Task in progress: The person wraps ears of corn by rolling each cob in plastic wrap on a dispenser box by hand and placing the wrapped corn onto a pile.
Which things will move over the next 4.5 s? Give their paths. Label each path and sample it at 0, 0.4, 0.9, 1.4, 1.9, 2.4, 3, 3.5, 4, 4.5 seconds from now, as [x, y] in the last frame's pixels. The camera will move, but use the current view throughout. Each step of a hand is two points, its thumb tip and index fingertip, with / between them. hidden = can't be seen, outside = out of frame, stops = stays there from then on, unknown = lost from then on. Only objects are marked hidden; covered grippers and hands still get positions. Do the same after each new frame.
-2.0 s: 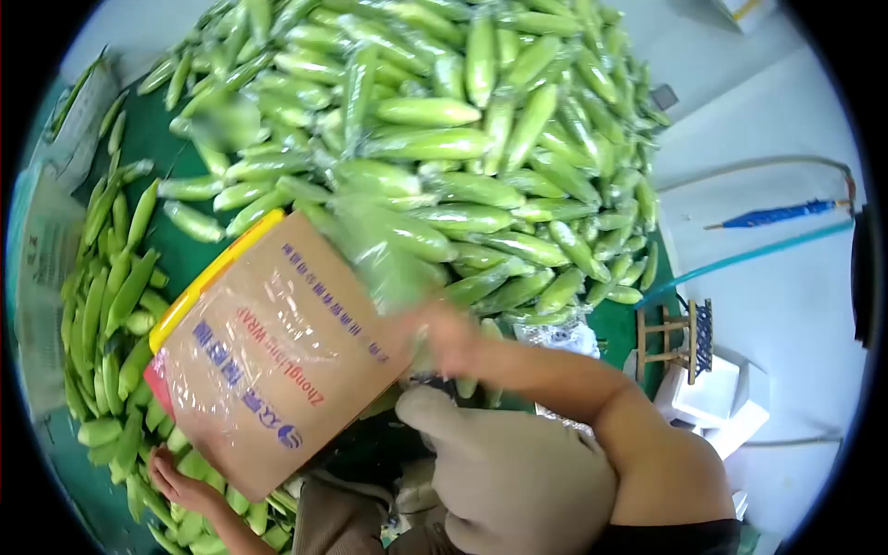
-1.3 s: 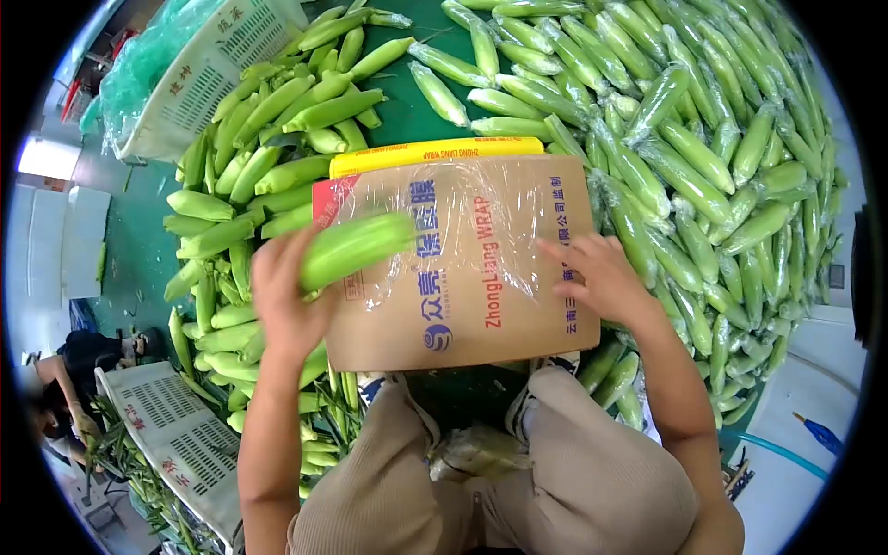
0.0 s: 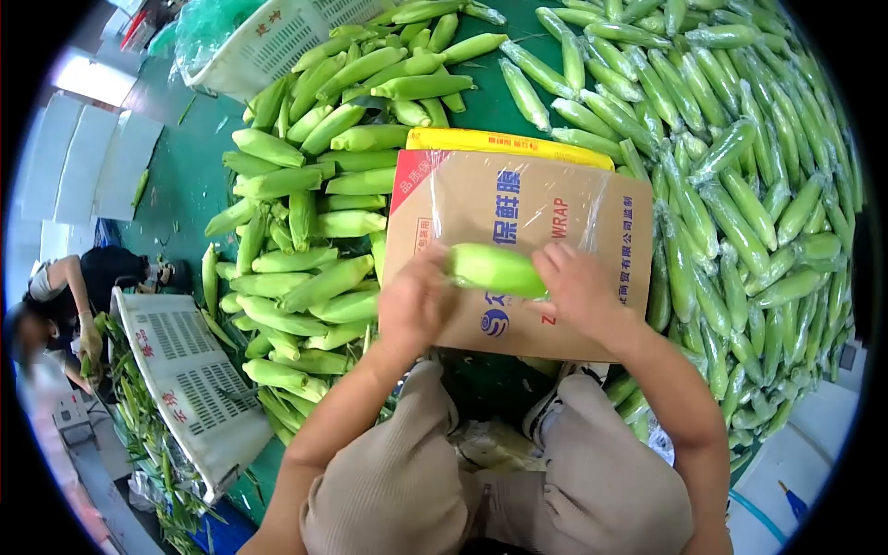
green ear of corn: [499, 271] [511, 181] [541, 281] [500, 415] [483, 370] [772, 317] hidden hidden hidden hidden
green ear of corn: hidden hidden hidden hidden hidden [339, 283] [435, 232] [540, 236] [529, 218] [522, 246]
clear plastic wrap sheet: [516, 215] [526, 176] [503, 218] [516, 230] [522, 234] [522, 234] [522, 234] [536, 204] [515, 210] [518, 198]
left hand: [439, 272]/[438, 252] [496, 128]/[492, 86] [499, 287]/[513, 252] [473, 442]/[486, 419] [453, 364]/[461, 332] [342, 289]/[330, 283] [423, 276]/[409, 217] [512, 256]/[544, 209] [439, 264]/[435, 245] [505, 260]/[500, 229]
right hand: [534, 308]/[537, 261] [518, 221]/[530, 169] [533, 265]/[515, 227] [507, 253]/[497, 203] [515, 419]/[503, 366] [684, 315]/[689, 289] [613, 310]/[600, 277] [553, 254]/[564, 214] [566, 254]/[585, 212] [543, 279]/[549, 224]

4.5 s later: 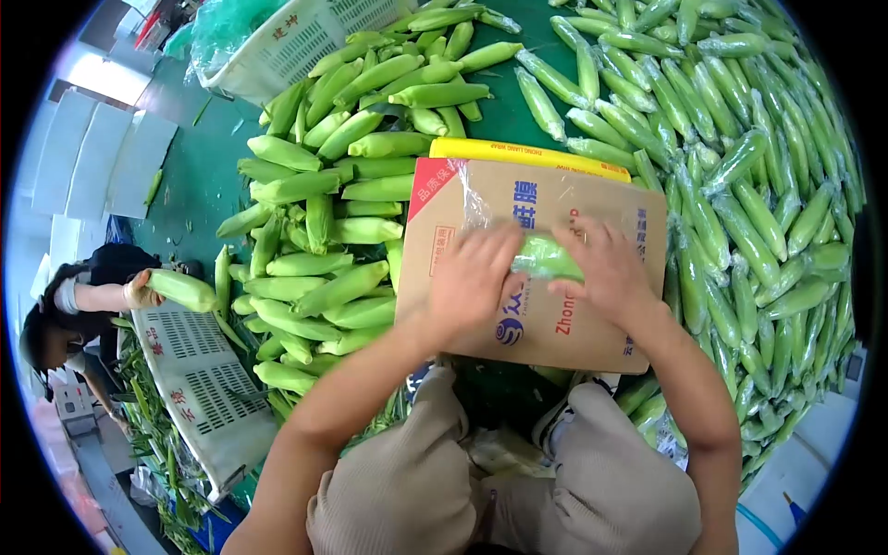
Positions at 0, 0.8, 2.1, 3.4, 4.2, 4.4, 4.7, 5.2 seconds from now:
green ear of corn: [538, 257] [543, 294] [441, 486] [770, 438] hidden hidden hidden hidden
green ear of corn: hidden hidden hidden hidden [284, 380] [284, 380] [281, 377] [309, 386]
clear plastic wrap sheet: [534, 208] [535, 225] stops
left hand: [521, 270]/[518, 239] [517, 305]/[535, 275] [400, 511]/[380, 482] [534, 484]/[559, 452] [351, 400]/[343, 393] [322, 437]/[320, 434] [293, 366]/[287, 371] [334, 410]/[324, 353]
right hand: [558, 290]/[565, 235] [553, 247]/[545, 210] [511, 495]/[493, 425] [786, 423]/[784, 417] [594, 487]/[578, 467] [623, 489]/[601, 484] [631, 480]/[607, 473] [570, 516]/[553, 499]

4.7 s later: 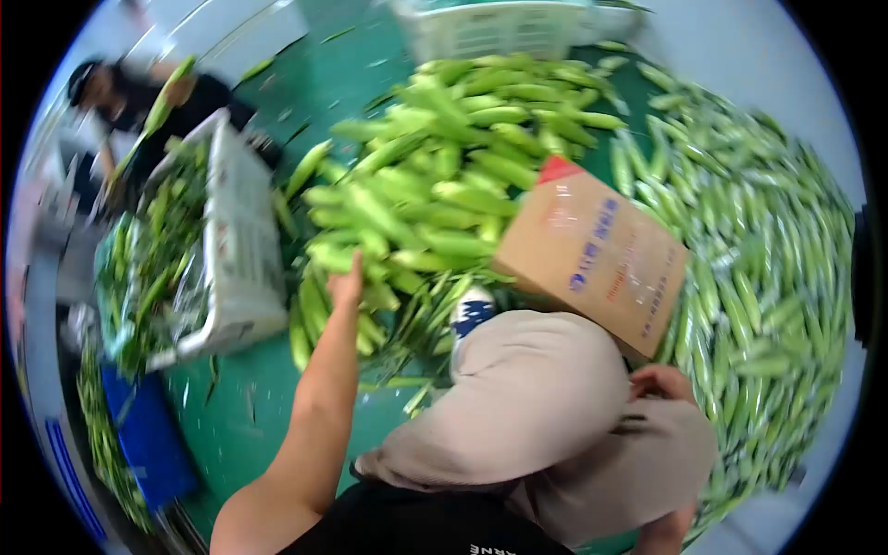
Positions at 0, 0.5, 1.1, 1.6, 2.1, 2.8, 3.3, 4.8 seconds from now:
green ear of corn: [347, 259] [493, 217] [642, 219] [630, 217] [627, 223] [631, 200] [642, 245] [657, 271]
clear plastic wrap sheet: [604, 236] [604, 236] [604, 236] [611, 214] [604, 224] [615, 210] [608, 231] [598, 244]
left hand: [360, 258]/[339, 266] [471, 260]/[472, 222] [614, 230]/[636, 214] [615, 233]/[629, 212] [559, 200]/[566, 195] [627, 173]/[629, 148] [603, 233]/[630, 222] [634, 204]/[628, 189]
right hand: [665, 381]/[641, 387] [622, 405]/[606, 394] [659, 296]/[657, 278] [625, 244]/[643, 222] [629, 261]/[651, 240] [627, 239]/[644, 204] [622, 239]/[609, 232] [637, 300]/[617, 270]

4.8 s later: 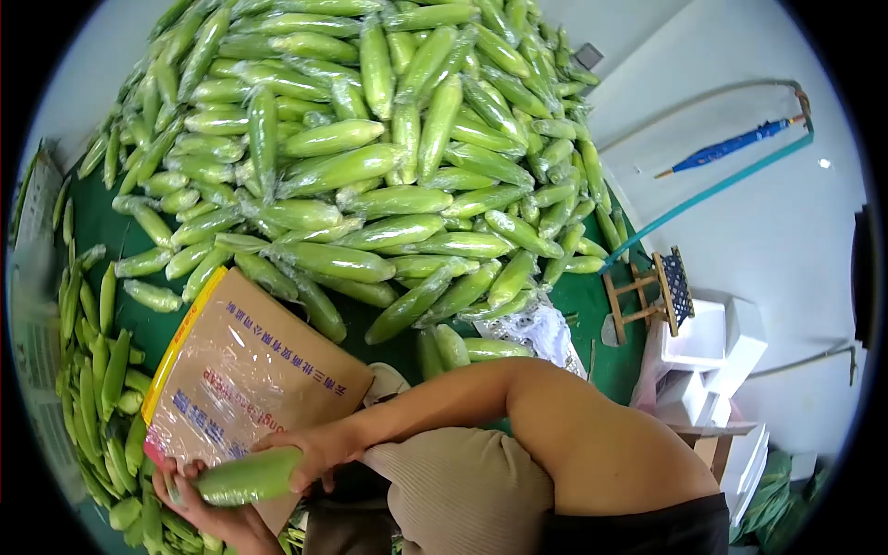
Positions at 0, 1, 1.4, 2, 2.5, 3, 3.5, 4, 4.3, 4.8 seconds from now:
green ear of corn: hidden [177, 524] [144, 472] [208, 433] [199, 409] [214, 426] [202, 434] [165, 420] [201, 455] [297, 483]
clear plastic wrap sheet: [229, 388] [229, 388] [229, 388] [209, 376] [219, 384] [219, 385] [204, 371] [192, 368] [209, 379] [236, 400]
left hand: [176, 475]/[160, 464] [171, 529]/[185, 521] [188, 501]/[150, 475] [225, 457]/[180, 424] [214, 481]/[201, 482] [205, 502]/[202, 502] [203, 436]/[179, 421] [204, 444]/[176, 412] [217, 448]/[199, 424] [309, 512]/[291, 464]
right hand: [297, 491]/[258, 453] [291, 379]/[260, 363] [285, 389]/[252, 381] [231, 430]/[192, 408] [241, 409]/[202, 376] [257, 411]/[210, 391] [229, 441]/[191, 406] [197, 405]/[170, 377] [230, 457]/[214, 425] [222, 433]/[186, 415]

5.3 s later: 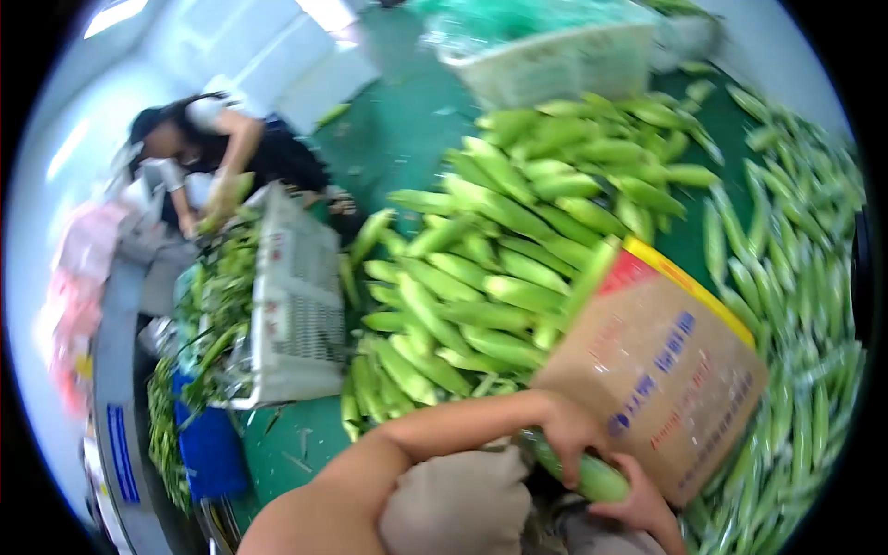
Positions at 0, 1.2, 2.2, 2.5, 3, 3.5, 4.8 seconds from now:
green ear of corn: hidden hidden [409, 352] [391, 375] [704, 364] [698, 363] [700, 333]
clear plastic wrap sheet: [666, 347] [666, 347] [666, 347] [666, 347] [666, 347] [685, 332] [690, 319]
left hand: [561, 486]/[600, 464] [558, 294]/[567, 261] [427, 367]/[397, 350] [402, 406]/[381, 379] [693, 381]/[726, 354] [692, 386]/[719, 356] [685, 357]/[714, 335]

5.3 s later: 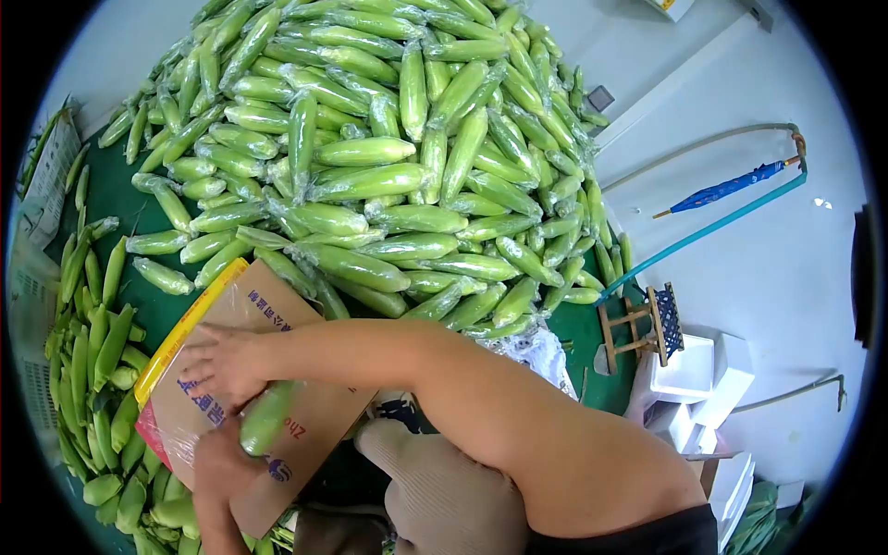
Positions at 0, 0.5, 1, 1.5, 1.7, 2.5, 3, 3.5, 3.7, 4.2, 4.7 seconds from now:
green ear of corn: [266, 416] [304, 508] [274, 440] [424, 124] hidden hidden hidden hidden hidden hidden hidden
green ear of corn: hidden hidden hidden [170, 478] [149, 490] [201, 407] [213, 403] [224, 425] [243, 458] [180, 384] [249, 434]
clear plastic wrap sheet: [222, 375] [227, 385] [227, 385] [227, 385] [227, 385] [204, 372] [210, 375] [213, 377] [220, 389] [189, 352] [214, 385]
left hand: [263, 463]/[244, 425] [299, 526]/[287, 486] [240, 468]/[213, 439] [192, 485]/[182, 492] [182, 509]/[148, 482] [218, 469]/[173, 452] [193, 482]/[180, 480] [194, 495]/[186, 487] [265, 478]/[232, 462] [190, 396]/[165, 371] [255, 462]/[234, 438]
right hand: [232, 415]/[194, 394] [358, 508]/[320, 485] [348, 465]/[334, 468] [394, 173]/[387, 155] [325, 375]/[283, 362] [230, 398]/[194, 363] [252, 398]/[208, 380] [264, 420]/[217, 403] [281, 458]/[236, 434] [209, 387]/[176, 349] [195, 414]/[192, 392]

